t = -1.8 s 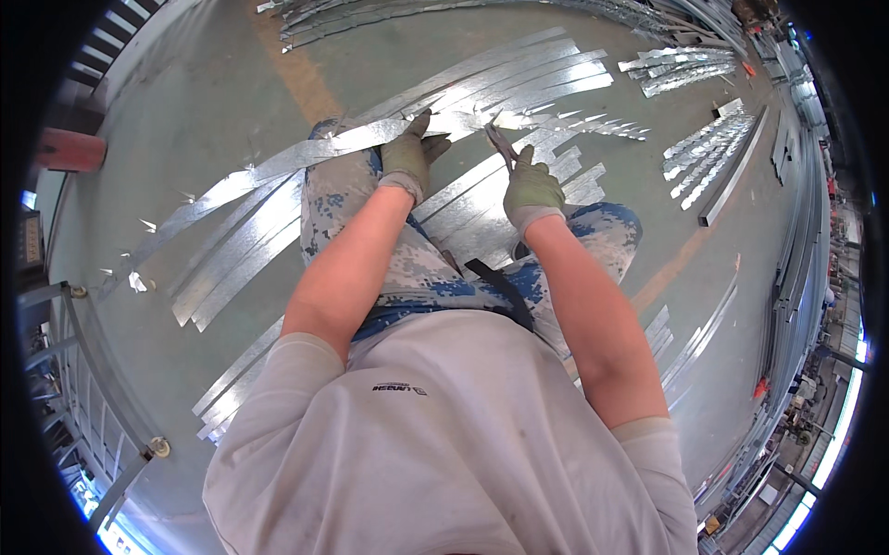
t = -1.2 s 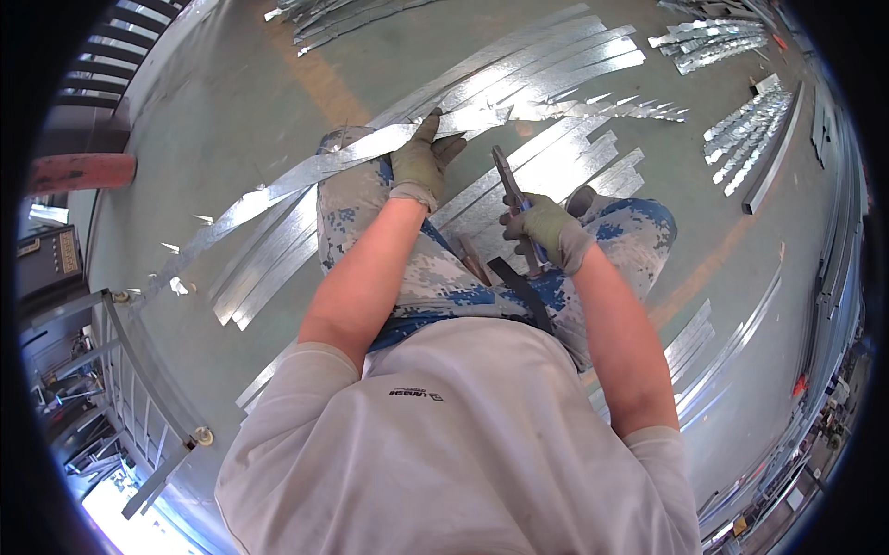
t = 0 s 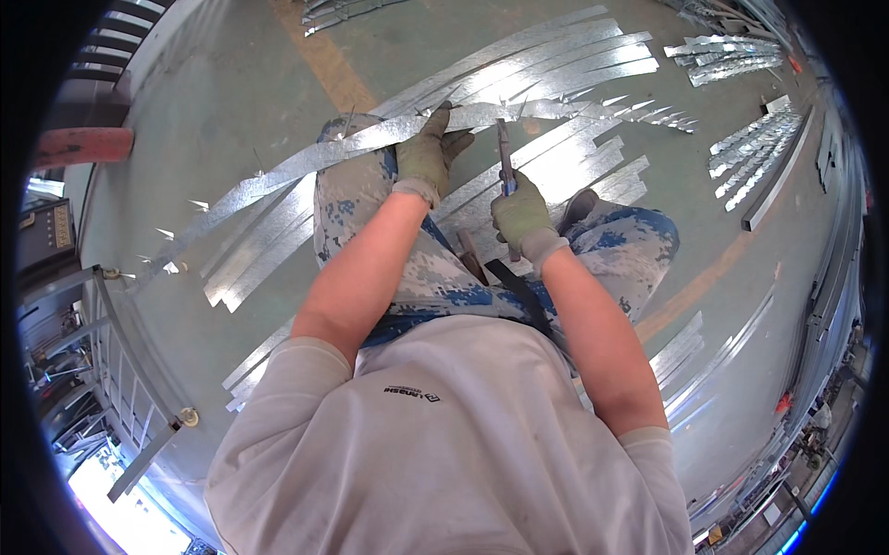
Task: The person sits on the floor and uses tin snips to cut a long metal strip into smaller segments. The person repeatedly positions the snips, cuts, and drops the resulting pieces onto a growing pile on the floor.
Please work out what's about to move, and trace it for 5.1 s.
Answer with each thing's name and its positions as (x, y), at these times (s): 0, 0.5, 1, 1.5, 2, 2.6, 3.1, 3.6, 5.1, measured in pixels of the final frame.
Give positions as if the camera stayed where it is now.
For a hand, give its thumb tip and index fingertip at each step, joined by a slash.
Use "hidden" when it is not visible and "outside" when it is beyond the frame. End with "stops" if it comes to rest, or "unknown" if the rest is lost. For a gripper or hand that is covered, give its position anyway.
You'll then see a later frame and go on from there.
long spiked metal strip: (403, 129) (405, 127) (391, 128) (386, 132) (387, 132) (388, 133) (395, 123) (434, 104) (428, 98)
blue-handled snips: (507, 169) (510, 160) (515, 153) (479, 188) (469, 185) (470, 174) (470, 145) (525, 132) (506, 156)
left hand: (441, 112)/(446, 105) (444, 112)/(449, 109) (412, 103)/(426, 99) (413, 105)/(430, 101) (447, 135)/(424, 104) (424, 111)/(433, 110) (424, 97)/(429, 101) (414, 95)/(421, 78) (402, 82)/(416, 75)
right hand: (496, 198)/(503, 178) (517, 201)/(527, 175) (523, 196)/(532, 168) (471, 227)/(474, 209) (458, 215)/(459, 198) (468, 215)/(476, 170) (497, 183)/(500, 150) (548, 177)/(551, 137) (497, 184)/(496, 168)

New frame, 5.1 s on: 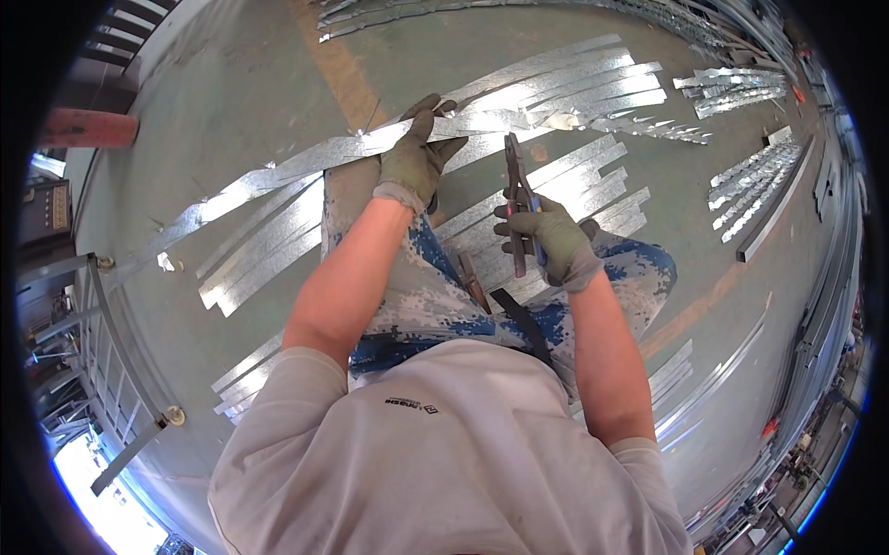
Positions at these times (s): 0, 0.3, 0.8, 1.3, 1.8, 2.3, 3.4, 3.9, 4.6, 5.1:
blue-handled snips: (520, 191) (526, 187) (526, 184) (527, 180) (528, 167) (512, 201) (488, 194) (485, 195) (483, 166) (484, 149)
left hand: (423, 108)/(437, 100) (422, 111)/(435, 100) (424, 110)/(437, 101) (427, 115)/(440, 107) (436, 119)/(445, 112) (428, 115)/(441, 105) (433, 114)/(444, 107) (432, 114)/(446, 106) (440, 122)/(447, 117) (443, 108)/(449, 104)
right hand: (509, 219)/(508, 202) (514, 212)/(512, 197) (512, 209)/(512, 195) (512, 208)/(517, 194) (530, 209)/(543, 195) (504, 229)/(503, 220) (473, 220)/(474, 199) (474, 225)/(470, 196) (497, 212)/(505, 180) (506, 193)/(522, 169)

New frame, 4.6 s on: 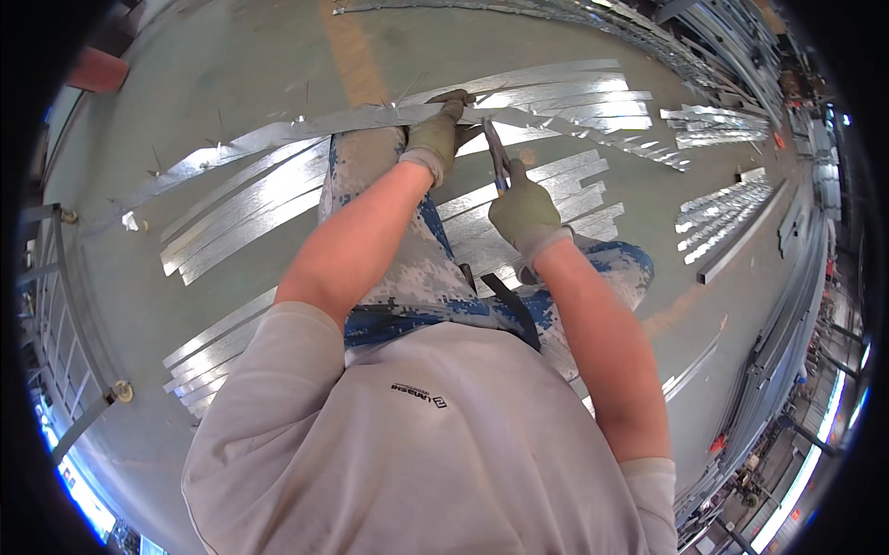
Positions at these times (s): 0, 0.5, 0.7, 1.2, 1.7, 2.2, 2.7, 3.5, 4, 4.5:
long spiked metal strip: (472, 115) (475, 110) (482, 113) (513, 121) (501, 124) (503, 123) (503, 123) (502, 129) (520, 119) (531, 126)
blue-handled snips: (497, 154) (503, 139) (508, 143) (549, 155) (525, 201) (512, 189) (511, 188) (508, 165) (531, 158) (540, 165)
left hand: (456, 108)/(463, 104) (467, 94)/(472, 91) (467, 96)/(470, 92) (474, 100)/(486, 98) (468, 109)/(484, 105) (464, 104)/(481, 105) (463, 105)/(480, 105) (463, 113)/(474, 109) (449, 102)/(456, 93) (453, 97)/(466, 99)
right hand: (505, 198)/(514, 172) (517, 182)/(533, 164) (524, 185)/(534, 167) (565, 192)/(570, 172) (514, 229)/(515, 216) (499, 217)/(499, 206) (497, 208)/(494, 190) (510, 208)/(532, 188) (536, 194)/(543, 183) (545, 203)/(556, 184)

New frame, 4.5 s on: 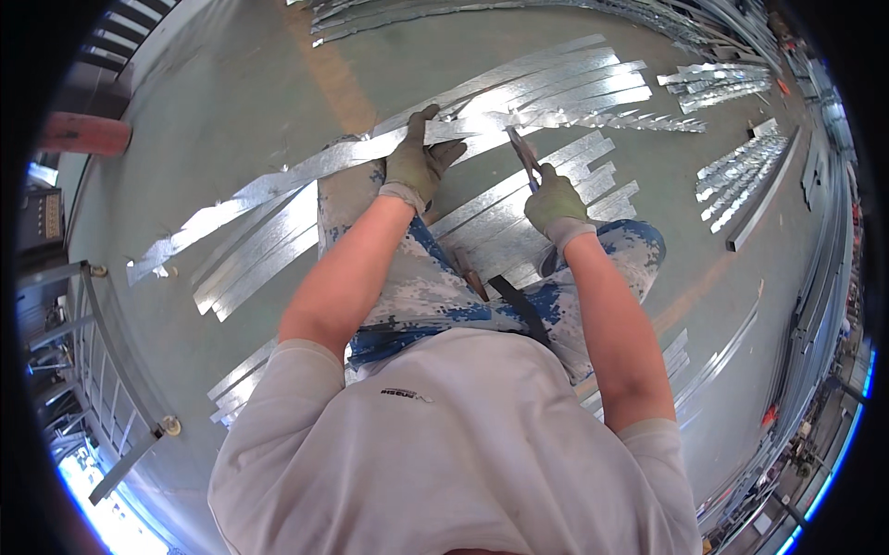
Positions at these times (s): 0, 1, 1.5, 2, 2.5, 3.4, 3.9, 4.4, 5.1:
long spiked metal strip: (506, 121) (491, 124) (491, 123) (487, 120) (501, 122) (527, 120) (536, 128) stops
blue-handled snips: (526, 158) (485, 188) (484, 190) (482, 185) (485, 155) (518, 146) (530, 186) (504, 189) (504, 188)
left hand: (421, 111)/(437, 109) (424, 116)/(443, 110) (423, 114)/(443, 109) (420, 114)/(441, 109) (438, 114)/(449, 107) (421, 106)/(438, 106) (442, 116)/(465, 116) (435, 118)/(456, 118) (433, 118)/(456, 117)
right hand: (538, 195)/(547, 174) (479, 214)/(475, 205) (477, 214)/(472, 197) (473, 224)/(471, 186) (506, 194)/(517, 164) (543, 182)/(547, 161) (530, 218)/(531, 202) (497, 221)/(497, 209) (493, 211)/(493, 194)

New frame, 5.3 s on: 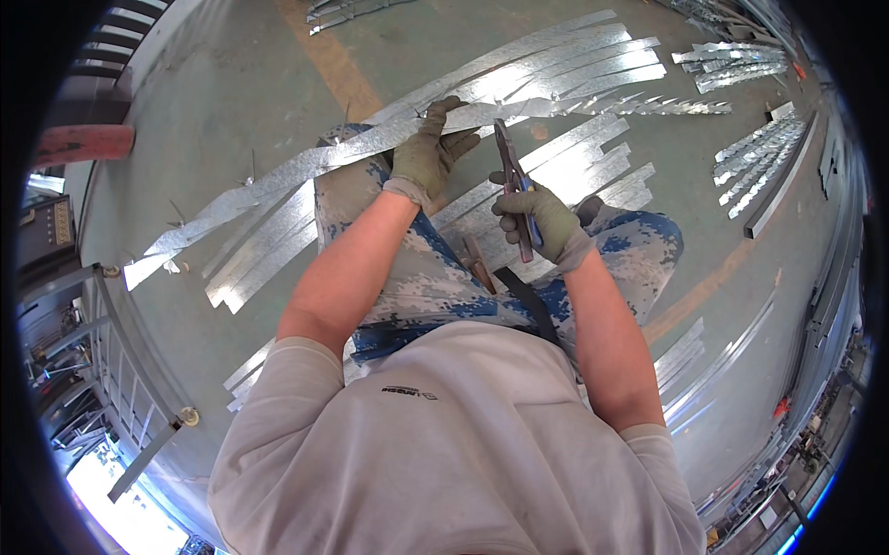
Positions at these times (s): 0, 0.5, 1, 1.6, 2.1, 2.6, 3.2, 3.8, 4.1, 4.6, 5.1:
long spiked metal strip: (545, 107) (549, 103) (544, 108) (556, 112) (551, 109) (545, 108) (545, 108) (549, 104) (558, 103) (578, 113) (598, 113)
blue-handled snips: (514, 178) (516, 157) (514, 149) (526, 146) (499, 191) (478, 186) (475, 187) (478, 175) (482, 145) (497, 140) (528, 143)
left hand: (432, 105)/(457, 103) (443, 110)/(459, 102) (446, 108)/(458, 102) (424, 102)/(444, 103) (409, 104)/(439, 104) (412, 103)/(438, 103) (412, 104)/(437, 105) (428, 109)/(443, 109) (442, 105)/(457, 101) (426, 93)/(437, 91) (441, 106)/(454, 94)
right hand: (502, 204)/(496, 181) (516, 193)/(516, 182) (516, 185)/(528, 177) (538, 179)/(548, 170) (491, 217)/(492, 208) (470, 211)/(471, 200) (461, 211)/(464, 202) (470, 210)/(471, 189) (499, 189)/(512, 168) (506, 177)/(517, 160) (549, 179)/(556, 163)

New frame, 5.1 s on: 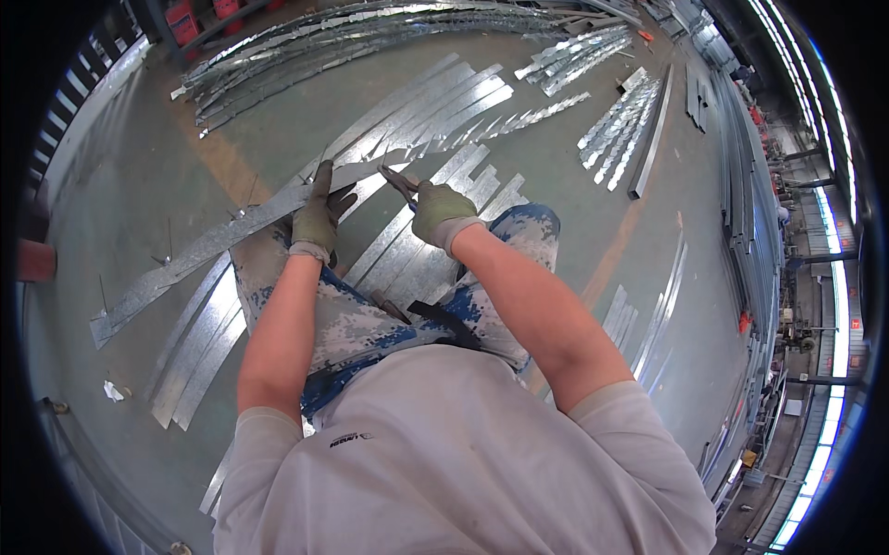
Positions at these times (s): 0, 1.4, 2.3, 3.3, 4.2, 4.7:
long spiked metal strip: (451, 142) (437, 142) stops
blue-handled snips: (400, 185) (391, 222) (387, 192) (371, 236) (367, 235) (362, 210)
left hand: (323, 174)/(332, 162) (313, 174)/(337, 173) (320, 174)/(338, 171) (299, 180)/(322, 174) (310, 183)/(324, 178) (327, 189)/(328, 180)
right hand: (425, 208)/(428, 195) (384, 241)/(383, 231) (407, 223)/(410, 212) (368, 255)/(365, 247) (360, 255)/(355, 243) (383, 240)/(380, 218)

